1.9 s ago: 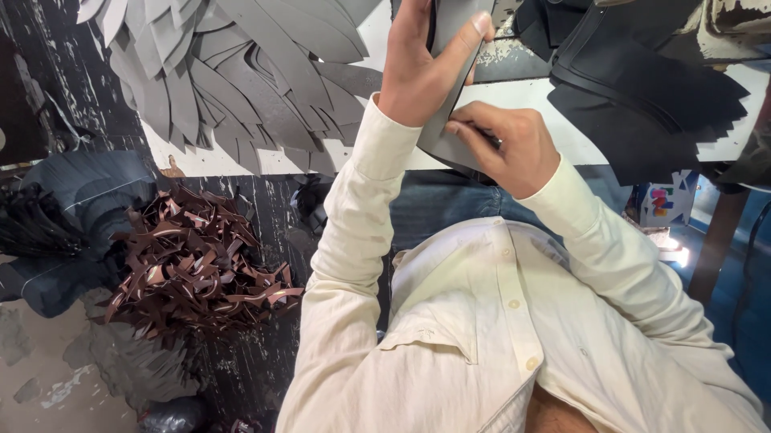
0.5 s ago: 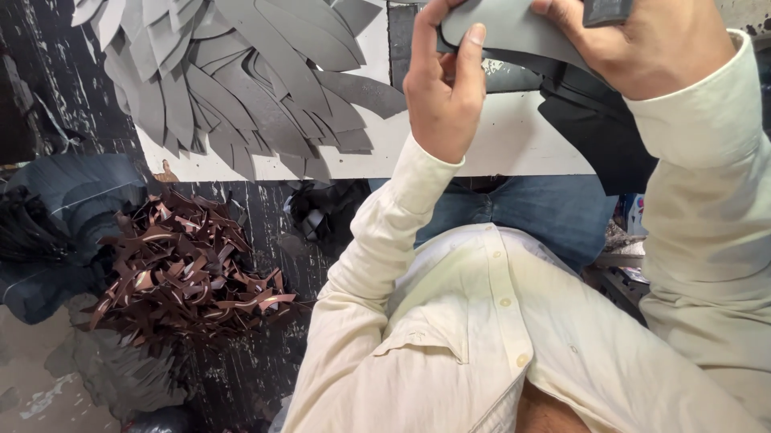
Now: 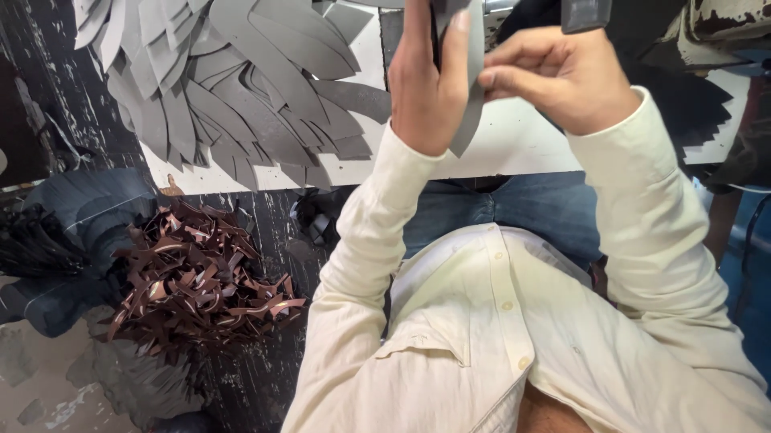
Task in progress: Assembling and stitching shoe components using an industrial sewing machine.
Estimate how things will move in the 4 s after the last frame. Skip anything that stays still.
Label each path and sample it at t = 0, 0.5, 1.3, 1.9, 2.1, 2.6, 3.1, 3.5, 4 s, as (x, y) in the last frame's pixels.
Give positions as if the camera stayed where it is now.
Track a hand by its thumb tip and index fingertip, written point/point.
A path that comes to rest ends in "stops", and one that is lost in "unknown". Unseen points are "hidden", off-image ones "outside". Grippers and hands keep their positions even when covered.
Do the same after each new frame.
grey shoe piece with black backing: (471, 72) (451, 70) (472, 27) hidden hidden hidden hidden (311, 67) (311, 67)
grey L-shaped shoe piece: hidden hidden hidden hidden (297, 52) (423, 99) (450, 149) (461, 129) (439, 119)
black leather shoe piece: hidden hidden hidden (636, 65) (640, 55) (467, 97) (445, 224) (428, 99) (417, 61)
left hand: (453, 11)/outside (444, 35)/(435, 1) (460, 7)/(459, 6) unknown
right hand: (493, 70)/(485, 62) (476, 55)/(474, 55) (490, 25)/(486, 23) (622, 78)/(656, 58) (658, 63)/(667, 54) (482, 118)/(486, 115) (487, 192)/(475, 184) (455, 184)/(445, 178) (435, 167)/(431, 164)

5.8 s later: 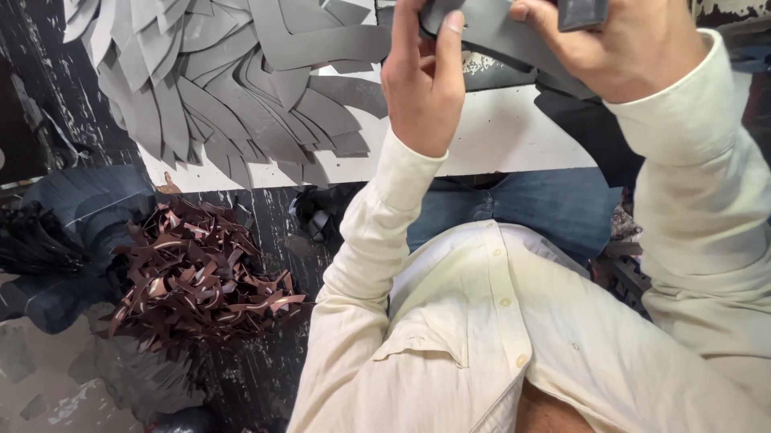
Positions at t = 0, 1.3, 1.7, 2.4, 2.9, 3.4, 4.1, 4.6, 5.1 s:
grey L-shaped shoe piece: (504, 30) (448, 39) (470, 11) hidden hidden hidden hidden hidden hidden
black leather shoe piece: (512, 63) (410, 27) hidden hidden hidden hidden hidden hidden hidden
grey L-shaped shoe piece: hidden hidden hidden (304, 55) (438, 80) (454, 124) (444, 128) (447, 104) (430, 105)
black leather shoe piece: hidden hidden hidden (643, 51) (464, 98) (413, 48) (425, 208) (422, 57) (408, 37)
left hand: (453, 21)/outside (439, 23)/outside outside (317, 60)/(281, 46) (414, 123)/(411, 108) (434, 75)/(455, 47) (434, 51)/(442, 40) (449, 57)/(451, 24) (444, 27)/(444, 4)

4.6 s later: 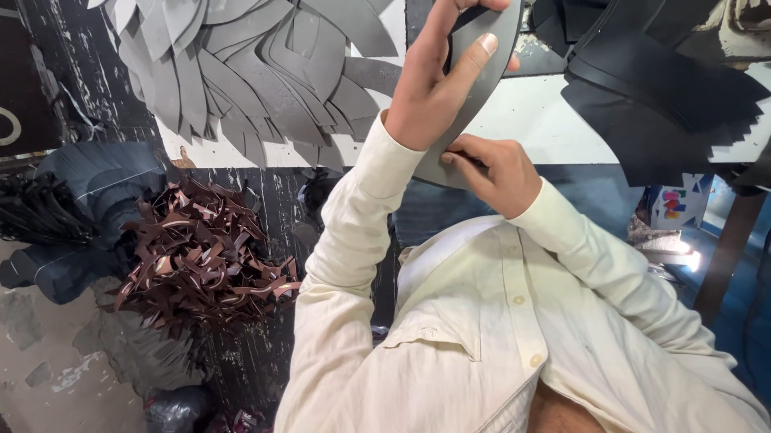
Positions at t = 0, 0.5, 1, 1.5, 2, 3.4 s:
grey L-shaped shoe piece: (476, 94) (458, 93) (468, 94) (495, 76) (523, 56) (493, 41)
black leather shoe piece: (455, 42) (443, 19) (451, 23) (526, 142) (539, 86) (459, 24)
left hand: (485, 43)/(492, 8) (482, 12)/outside (499, 19)/outside (500, 43)/outside (503, 62)/(487, 25) (485, 16)/outside
right hand: (454, 160)/(444, 152) (452, 150)/(446, 144) (476, 133)/(472, 126) (515, 94)/(509, 86) (558, 40)/(562, 29) (523, 31)/(520, 34)

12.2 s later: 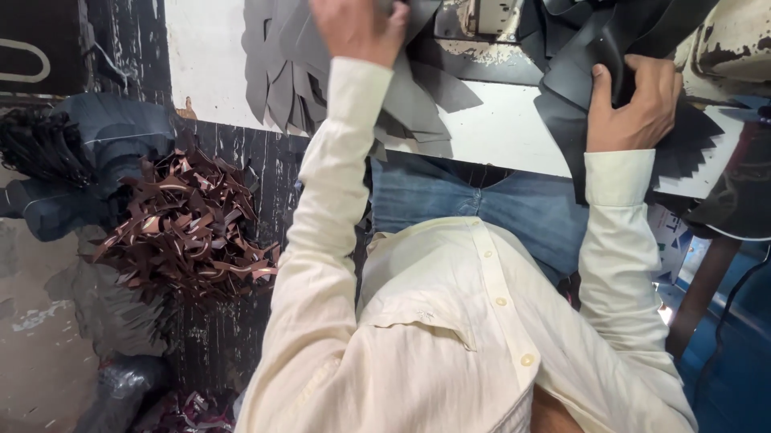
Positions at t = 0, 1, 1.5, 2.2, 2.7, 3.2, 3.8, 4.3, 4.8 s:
grey L-shaped shoe piece: hidden outside (482, 90) (479, 89) (463, 81) (476, 62) (509, 52) (540, 35) (534, 60)
black leather shoe piece: (608, 58) (499, 124) (441, 160) (472, 17) outside (465, 3) (522, 113) (540, 70) outside
right hand: (600, 82)/(623, 72) (480, 94)/(479, 81) (486, 150)/(480, 141) (448, 150)/(442, 144) (449, 131)/(445, 128) (467, 116)/(466, 107) (525, 64)/(517, 52) (577, 19)/(584, 13) (551, 34)/(556, 29)

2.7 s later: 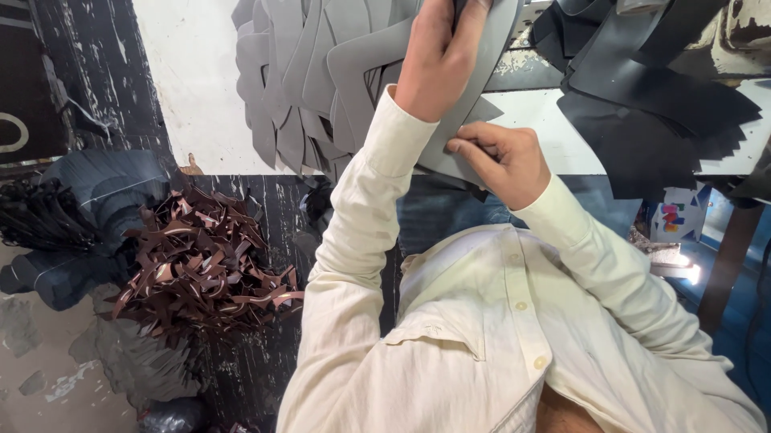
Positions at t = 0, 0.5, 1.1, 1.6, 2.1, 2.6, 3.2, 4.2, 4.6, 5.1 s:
grey L-shaped shoe piece: (467, 96) (479, 77) (514, 65) (546, 45) (542, 70) (504, 50) (496, 29) hidden hidden hidden
black leather shoe piece: (460, 12) (462, 20) (535, 125) (549, 81) outside (473, 23) (471, 12) hidden hidden hidden
grey L-shaped shoe piece: hidden hidden hidden hidden hidden hidden hidden (408, 31) (349, 60) (441, 91)
black leather shoe piece: hidden hidden hidden hidden hidden hidden hidden (688, 66) (598, 92) (473, 94)
left hand: (483, 0)/outside (502, 28)/outside (508, 38)/outside (515, 51)/(498, 8) outside (496, 15)/outside (487, 29)/outside (400, 61)/(366, 17) (345, 75)/(334, 65) (420, 125)/(425, 109)
right hand: (459, 147)/(454, 143) (477, 131)/(474, 123) (532, 75)/(522, 63) (584, 26)/(590, 18) (557, 43)/(561, 36) (525, 61)/(517, 58) (521, 30)/(515, 33) (689, 74)/(692, 67) (617, 92)/(609, 72) (484, 138)/(475, 126)

